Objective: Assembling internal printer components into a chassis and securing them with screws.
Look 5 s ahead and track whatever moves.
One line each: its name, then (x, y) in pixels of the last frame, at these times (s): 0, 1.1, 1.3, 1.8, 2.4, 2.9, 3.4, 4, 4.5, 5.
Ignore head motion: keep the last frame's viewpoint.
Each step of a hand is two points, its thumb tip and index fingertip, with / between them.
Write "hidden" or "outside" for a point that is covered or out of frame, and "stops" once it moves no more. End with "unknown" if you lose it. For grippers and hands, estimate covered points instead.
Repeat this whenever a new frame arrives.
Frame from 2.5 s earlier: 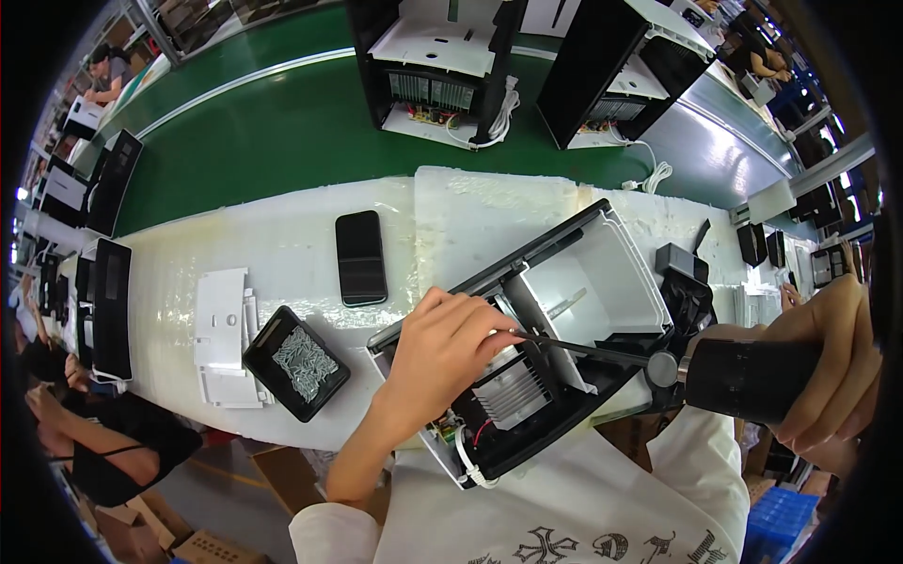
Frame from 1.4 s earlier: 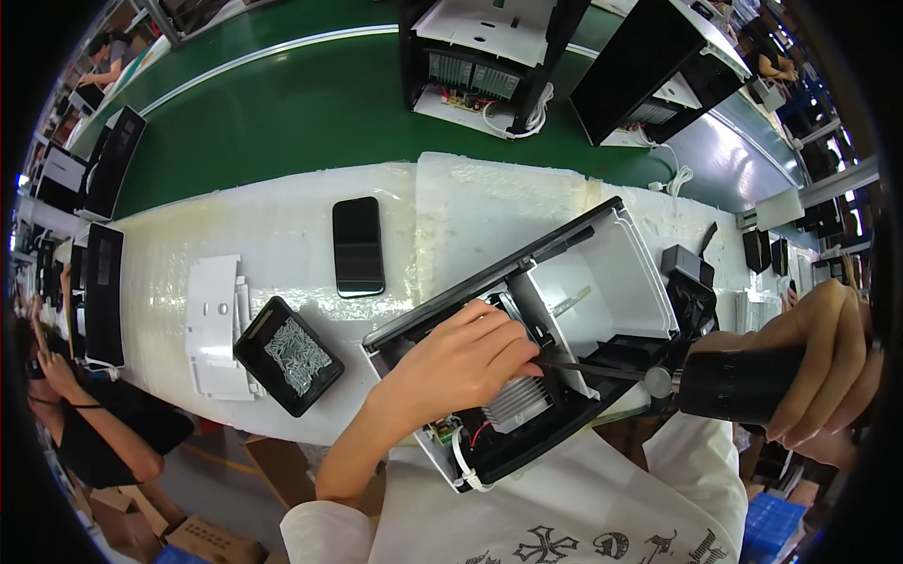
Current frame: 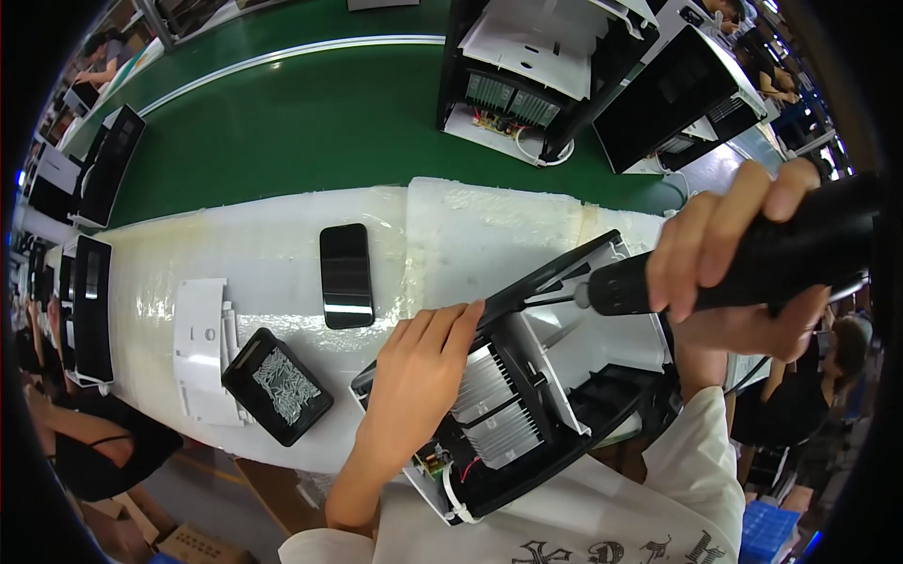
black electric screwdriver: (720, 268) (631, 233) (627, 225) (660, 202) (741, 205) (730, 401) (718, 410) (700, 423) (707, 434) (678, 472)
open black and white chassis: (522, 369) (500, 339) (497, 330) (558, 346) (540, 288) (515, 289) stops
small silver screw: hidden hidden hidden hidden hidden hidden hidden (434, 423) (452, 431) hidden
left hand: (465, 339)/(476, 307) (454, 327)/(470, 290) (451, 323)/(468, 287) (342, 445)/(342, 423) (572, 389)/(562, 392) (300, 376)/(290, 363) (288, 368)/(285, 360) (437, 421)/(436, 413) (464, 438)/(454, 421) (524, 467)/(516, 421)
right hand: (818, 335)/(774, 193) (659, 340)/(612, 215) (673, 330)/(606, 209) (645, 252)/(611, 172) (790, 166)/(768, 170) (804, 430)/(806, 384) unknown

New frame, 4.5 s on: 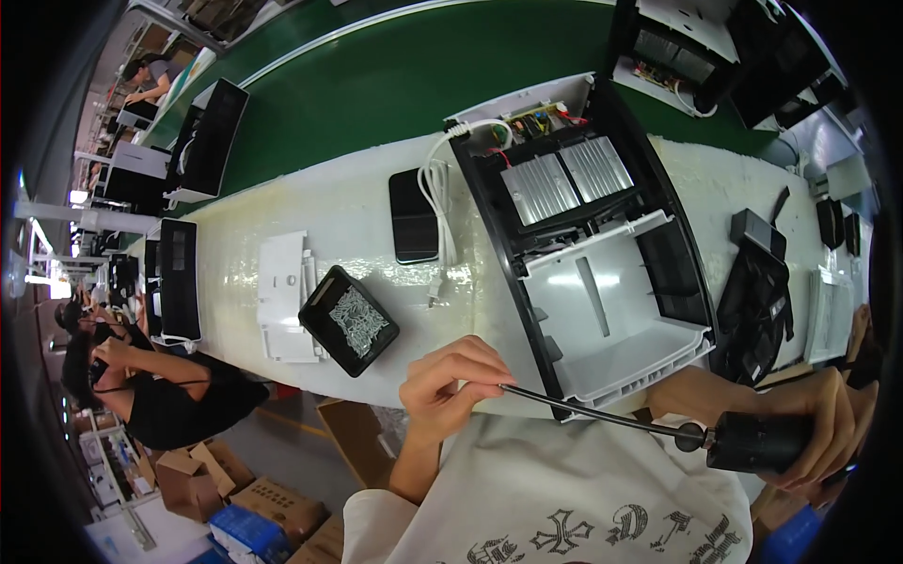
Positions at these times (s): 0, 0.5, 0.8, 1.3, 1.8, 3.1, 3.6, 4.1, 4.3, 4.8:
black electric screwdriver: (762, 443) (716, 482) (684, 505) (648, 505) (594, 524) hidden (797, 407) (799, 413) (792, 415) (780, 422)
open black and white chassis: (586, 237) (582, 240) (592, 238) (584, 240) (595, 240) (557, 245) stops
small silver screw: hidden hidden hidden hidden hidden hidden (450, 252) (592, 339) (599, 341) hidden
left hand: (505, 393)/(499, 374) (575, 433)/(574, 382) (576, 413)/(571, 388) (574, 414)/(564, 393) (578, 408)/(563, 391) (345, 314)/(350, 316) (440, 286)/(435, 279) (592, 336)/(582, 332) (598, 341)/(587, 336) (593, 361)/(590, 355)

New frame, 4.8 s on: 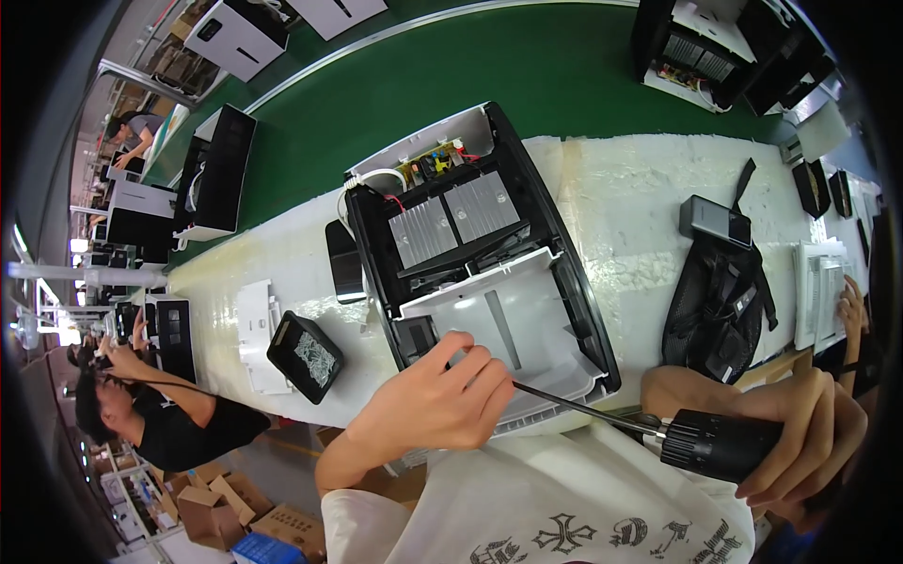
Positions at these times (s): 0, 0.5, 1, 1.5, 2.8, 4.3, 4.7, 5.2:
black electric screwdriver: (722, 447) (772, 503) (713, 516) (690, 535) (653, 530) (745, 529) (790, 446) (809, 399)
open black and white chassis: (476, 275) (483, 273) (482, 274) (484, 272) (487, 278) (480, 275) (482, 254) (431, 13)
left hand: (494, 386)/(486, 381) (526, 430)/(529, 379) (524, 426)/(523, 400) (522, 428)/(524, 401) (521, 429)/(524, 403) (528, 428)/(536, 393) (565, 347)/(584, 282) outside

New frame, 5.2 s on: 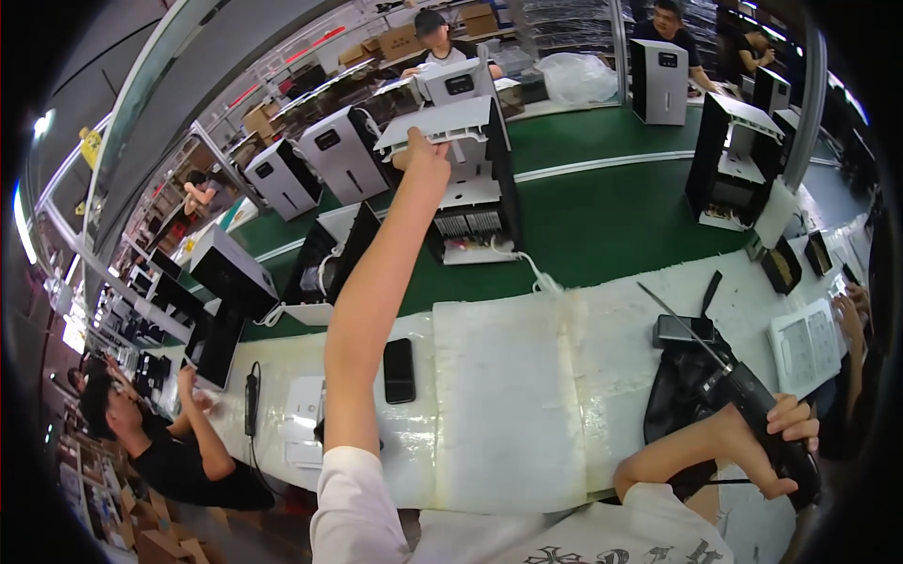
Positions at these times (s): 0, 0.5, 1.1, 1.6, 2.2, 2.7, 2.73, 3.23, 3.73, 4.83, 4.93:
black electric screwdriver: (758, 412) (702, 322) (506, 344) (510, 333) (503, 335) (505, 346) (510, 345) (512, 355) (562, 372) (555, 369) (554, 369)
open black and white chassis: (463, 190) (488, 192) stops
open black and white chassis: (325, 265) (325, 265) (325, 265) (325, 265) (325, 265) (325, 265) (325, 265) (325, 265) (325, 265) (360, 266) (363, 266)
bundled white power cord: (325, 272) (325, 272) (325, 272) (325, 272) (325, 272) (325, 272) (325, 272) (325, 272) (325, 272) (359, 273) (363, 270)
left hand: (410, 126)/(409, 135) (472, 310)/(481, 310) (427, 407)/(440, 428) (448, 413)/(447, 438) (428, 413)/(413, 437) (405, 425)/(404, 453) (404, 431)/(403, 459) (413, 470)/(417, 494) (421, 466)/(425, 487) (346, 308)/(342, 303) (349, 301)/(346, 298)
right hand: (782, 496)/(805, 438) (715, 334)/(687, 288) (501, 297)/(492, 312) (521, 286)/(512, 297) (521, 288)/(506, 296) (531, 299)/(510, 304) (533, 299)/(512, 304) (534, 307)/(519, 316) (570, 318)/(545, 331) stops

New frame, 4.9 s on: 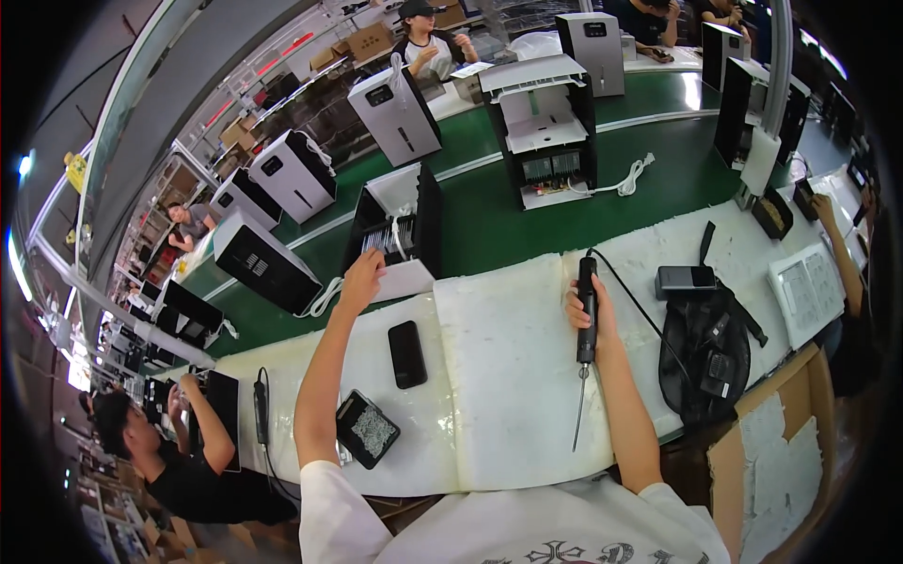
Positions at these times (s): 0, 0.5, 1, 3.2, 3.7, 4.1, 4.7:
black electric screwdriver: (586, 319) (593, 317) (610, 318) (587, 328) stops
open black and white chassis: (395, 234) (456, 227) (483, 321) (495, 366) stops
bundled white power cord: (398, 237) (439, 272) (502, 325) (646, 467) (660, 441) (643, 420) (680, 398)
left hand: (382, 271)/(379, 266) (479, 200)/(470, 197) (502, 413)/(508, 400) (546, 442)/(545, 454) (565, 443)/(553, 462) (577, 441)/(562, 455) (335, 427)/(331, 405)
right hand: (594, 276)/(576, 287) (605, 275)/(584, 284) (628, 271)/(602, 272) (578, 439)/(595, 420) (581, 434)/(594, 419) (592, 426)/(604, 413) (691, 392)/(675, 390)

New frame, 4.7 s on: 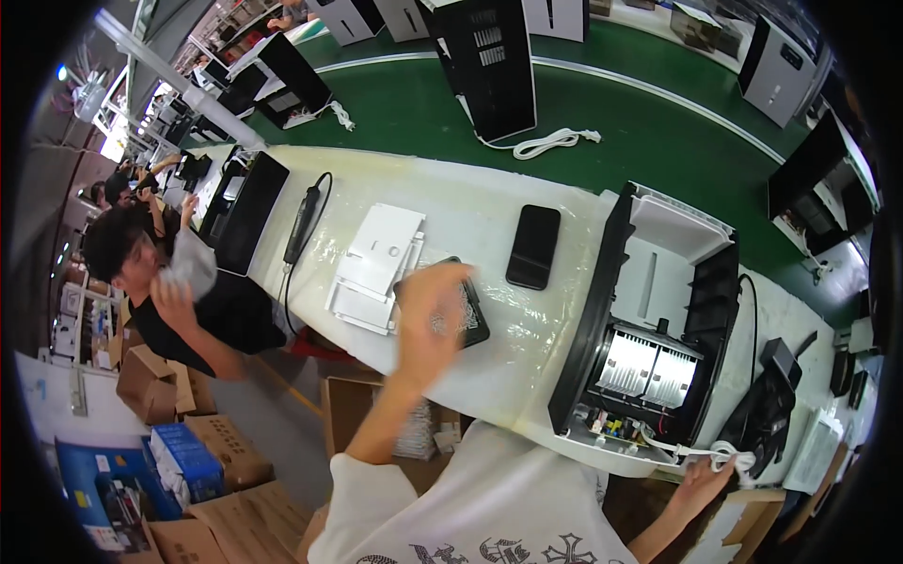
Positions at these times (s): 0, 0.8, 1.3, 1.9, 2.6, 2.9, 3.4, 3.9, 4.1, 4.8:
open black and white chassis: (652, 331) (652, 331) (652, 331) (652, 331) (644, 332) (645, 330) (640, 332) (626, 319) (623, 319) (631, 332)
white plastic divider panel: (384, 250) (376, 239) (343, 160) (728, 258) (677, 298) (679, 297) (653, 309) stops
bundled white power cord: (727, 457) hidden hidden (707, 416) stops
left hand: (455, 311)/(469, 281) (370, 285)/(374, 265) (280, 199)/(278, 187) (610, 341)/(634, 310) (602, 307)/(602, 250) (601, 309)/(604, 248) (602, 310)/(604, 251) (597, 334)/(604, 251) (599, 351)/(611, 263) (456, 309)/(457, 303)
right hand: (734, 458)/(726, 446) (757, 387)/(748, 390) (657, 401)/(654, 365) (745, 309)/(755, 274) (731, 330)/(726, 310) (731, 326)/(729, 309) (698, 326)/(689, 306) (739, 355)/(755, 340) (700, 396)/(731, 373) (718, 323)/(743, 298)

